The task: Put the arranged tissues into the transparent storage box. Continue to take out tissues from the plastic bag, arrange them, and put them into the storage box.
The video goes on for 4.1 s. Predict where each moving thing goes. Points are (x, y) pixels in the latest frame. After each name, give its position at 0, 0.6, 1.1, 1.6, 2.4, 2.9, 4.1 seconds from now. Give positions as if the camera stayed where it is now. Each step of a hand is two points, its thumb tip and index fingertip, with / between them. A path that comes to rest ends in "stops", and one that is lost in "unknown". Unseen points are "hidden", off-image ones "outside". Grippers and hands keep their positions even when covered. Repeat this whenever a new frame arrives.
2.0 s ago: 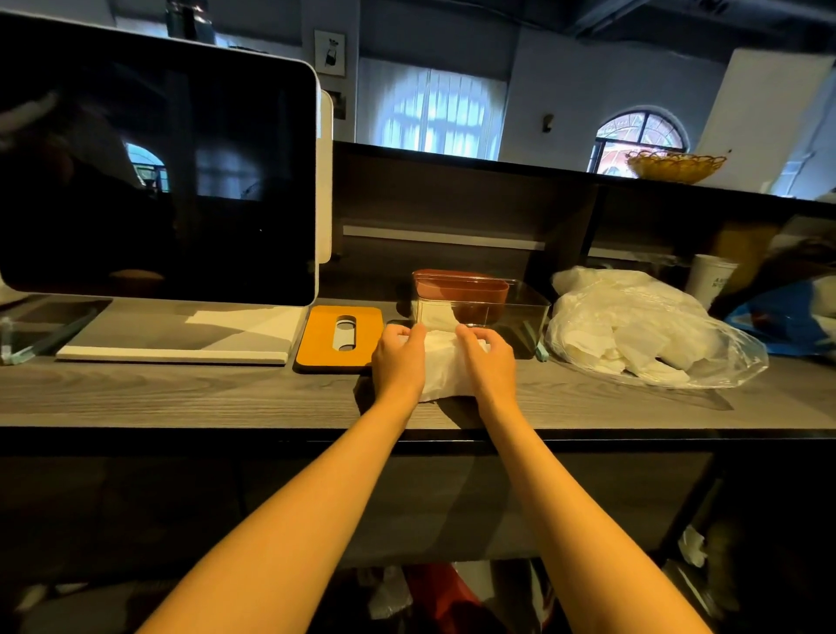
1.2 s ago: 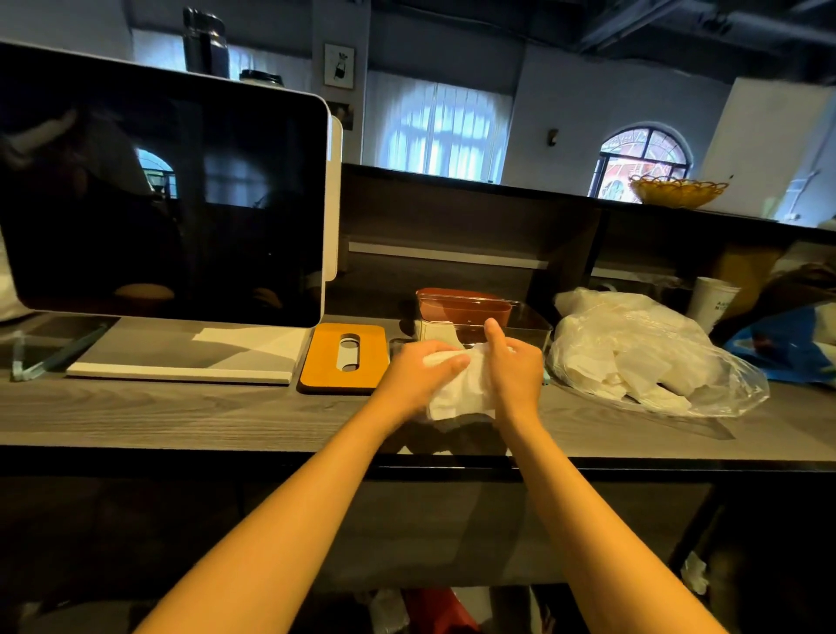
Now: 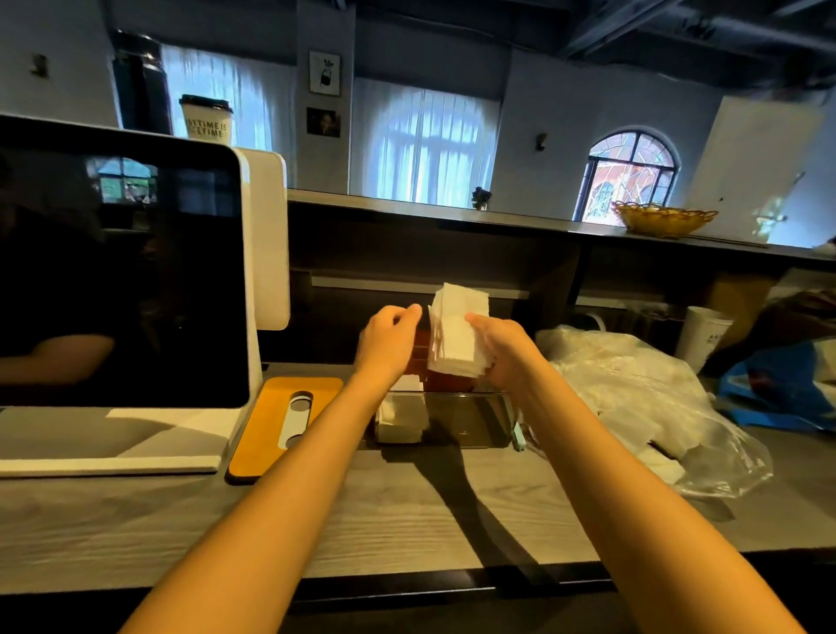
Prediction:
stack of white tissues: (458, 332) (449, 398) (445, 409) stops
left hand: (413, 302)/(412, 311) (386, 325)/(382, 338) (376, 327)/(391, 344) (383, 312)/(388, 315) (585, 408)/(604, 414) (573, 392)/(565, 388) (580, 390)/(574, 387)
right hand: (462, 318)/(468, 327) (443, 382)/(458, 378) (443, 342)/(460, 365) (445, 314)/(430, 345) (644, 408)/(641, 407) (606, 402)/(607, 444) (610, 403)/(613, 388)

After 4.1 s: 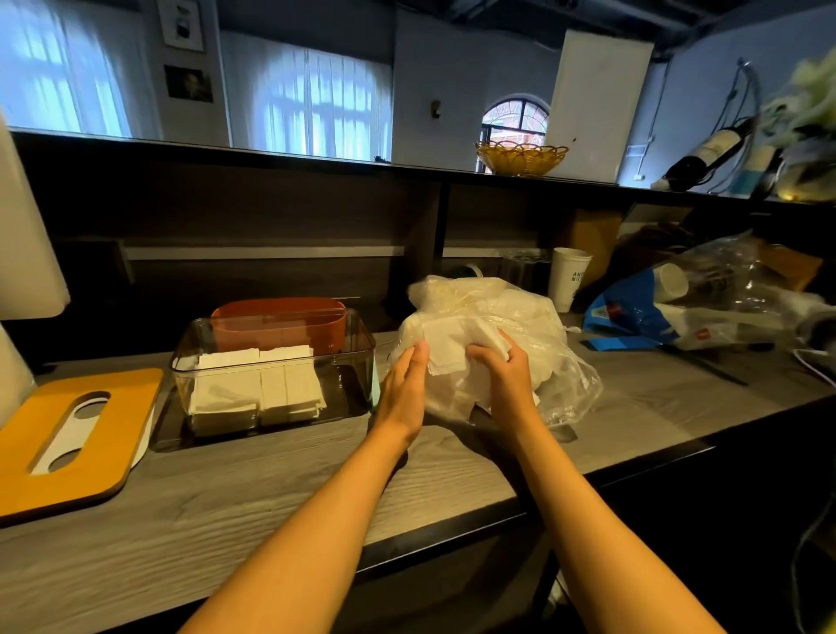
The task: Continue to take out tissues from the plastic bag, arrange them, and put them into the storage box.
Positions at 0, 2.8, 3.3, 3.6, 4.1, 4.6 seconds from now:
loose bunch of white tissues: (460, 359) (443, 386) (444, 385) (443, 385) (445, 381) (437, 385)
left hand: (425, 335)/(433, 335) (443, 380)/(438, 372) (439, 373)/(435, 365) (437, 375)/(435, 364) (428, 368)/(434, 360) (421, 342)/(443, 351)
right hand: (464, 346)/(467, 329) (473, 350)/(474, 331) (475, 350)/(472, 341) (480, 344)/(483, 329) (493, 339)/(485, 337) (478, 357)/(470, 364)

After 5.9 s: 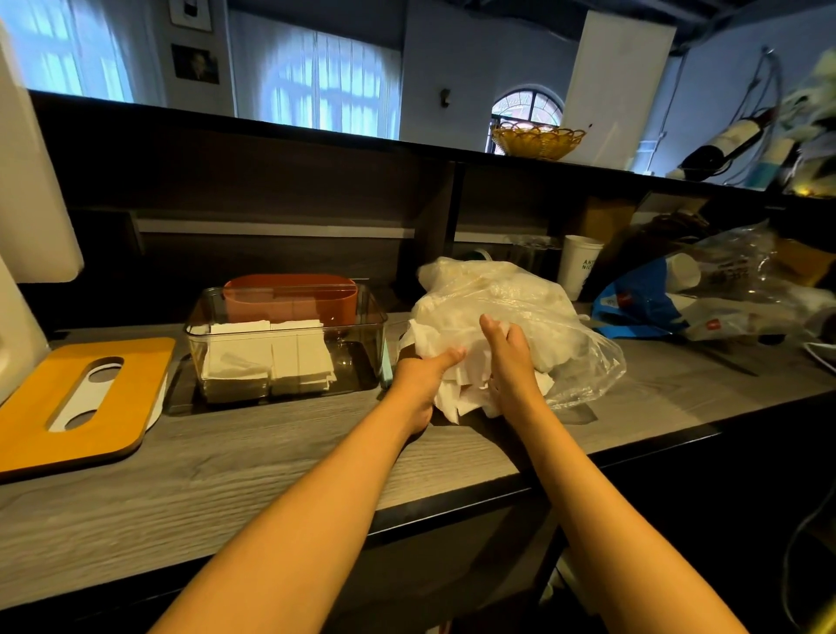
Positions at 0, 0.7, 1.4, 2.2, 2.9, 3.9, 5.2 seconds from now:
loose bunch of white tissues: (460, 369) (449, 358) (457, 354) (445, 339) (463, 343) (445, 355) (445, 335)
left hand: (465, 353)/(458, 343) (437, 343)/(436, 336) (432, 343)/(436, 337) (437, 332)/(441, 324) (454, 349)/(442, 339) (439, 342)/(443, 338) (437, 325)/(448, 322)
right hand: (486, 315)/(488, 321) (502, 326)/(499, 324) (496, 340)/(499, 329) (491, 312)/(485, 317) (489, 325)/(524, 303) (470, 326)/(470, 325) (497, 304)/(473, 317)

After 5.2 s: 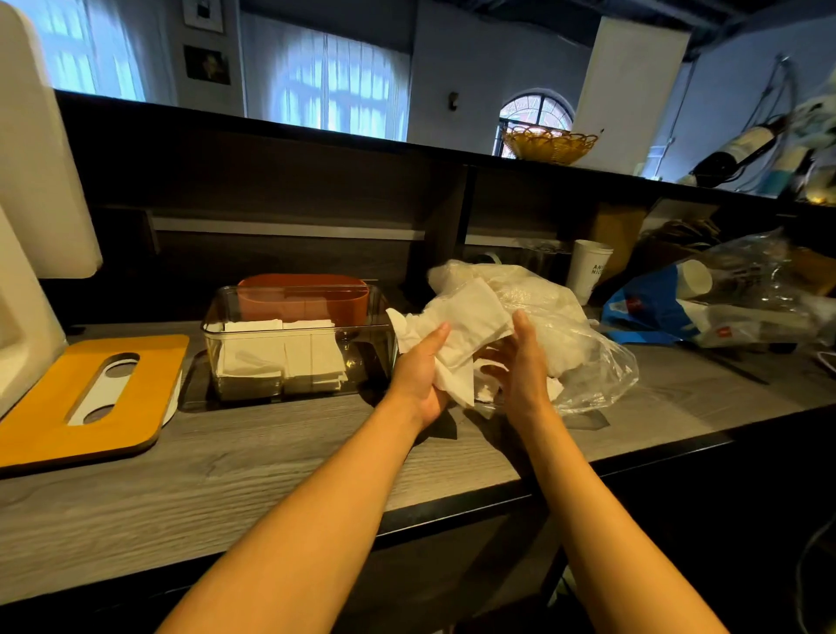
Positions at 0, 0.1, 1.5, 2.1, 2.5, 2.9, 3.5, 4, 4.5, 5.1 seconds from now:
loose bunch of white tissues: (457, 337) (456, 338) (459, 346) (461, 354) (461, 356) (462, 353) (464, 367) (485, 358) (483, 355) (459, 348)
left hand: (450, 327)/(460, 325) (446, 326)/(459, 324) (441, 331)/(452, 328) (435, 335)/(448, 330) (434, 328)/(461, 327) (442, 330)/(456, 328) (433, 311)/(478, 331) (478, 340)/(484, 346) (458, 325)/(466, 327) (463, 343)/(459, 329)
right hand: (511, 307)/(485, 320) (477, 315)/(464, 324) (483, 335)/(484, 326) (513, 325)/(513, 320) (477, 333)/(477, 333) (489, 345)/(492, 340) (475, 335)/(462, 326) (502, 327)/(500, 316) (516, 330)/(517, 330) (483, 329)/(495, 310)

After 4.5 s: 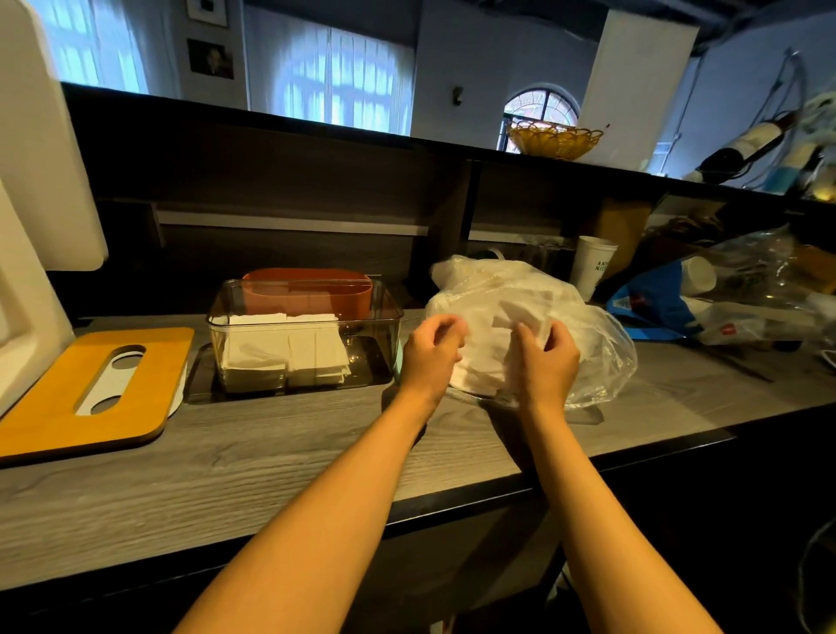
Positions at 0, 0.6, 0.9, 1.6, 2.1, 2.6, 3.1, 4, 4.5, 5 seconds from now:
loose bunch of white tissues: (486, 350) (462, 343) (464, 346) (466, 346) (464, 333) (468, 350) (456, 343) (465, 361) stops
left hand: (461, 320)/(469, 322) (466, 338)/(462, 325) (456, 330)/(457, 329) (465, 338)/(464, 324) (455, 314)/(458, 315) (463, 325)/(466, 321) (440, 323)/(461, 329) (468, 344)/(471, 344) (457, 329)/(468, 334) (479, 351)/(474, 337)
right hand: (519, 325)/(520, 326) (486, 325)/(498, 306) (509, 326)/(506, 326) (481, 335)/(482, 329) (534, 330)/(526, 333) (488, 317)/(473, 314) (463, 333)/(472, 306) (502, 320)/(487, 321) (489, 328)/(494, 316) (487, 329)/(489, 320)

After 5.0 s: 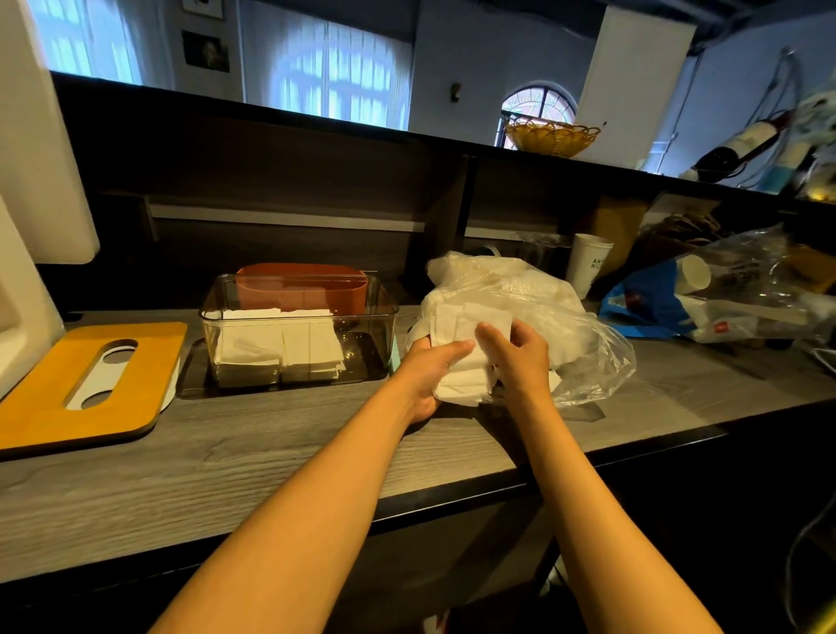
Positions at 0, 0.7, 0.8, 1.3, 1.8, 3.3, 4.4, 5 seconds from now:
loose bunch of white tissues: (465, 353) (455, 351) (456, 350) (463, 355) (468, 370) (450, 360) (257, 407) (262, 418)
left hand: (474, 347)/(470, 333) (465, 349)/(452, 337) (459, 341)/(451, 335) (442, 324)/(462, 332) (468, 372)/(477, 355) (443, 358)/(438, 344) (214, 361)/(212, 366) (221, 363)/(227, 364)
right hand: (483, 325)/(485, 316) (505, 315)/(495, 321) (502, 320)/(499, 318) (507, 313)/(505, 310) (539, 311)/(530, 311) (475, 334)/(484, 309) (274, 352)/(283, 352) (278, 362)/(267, 383)

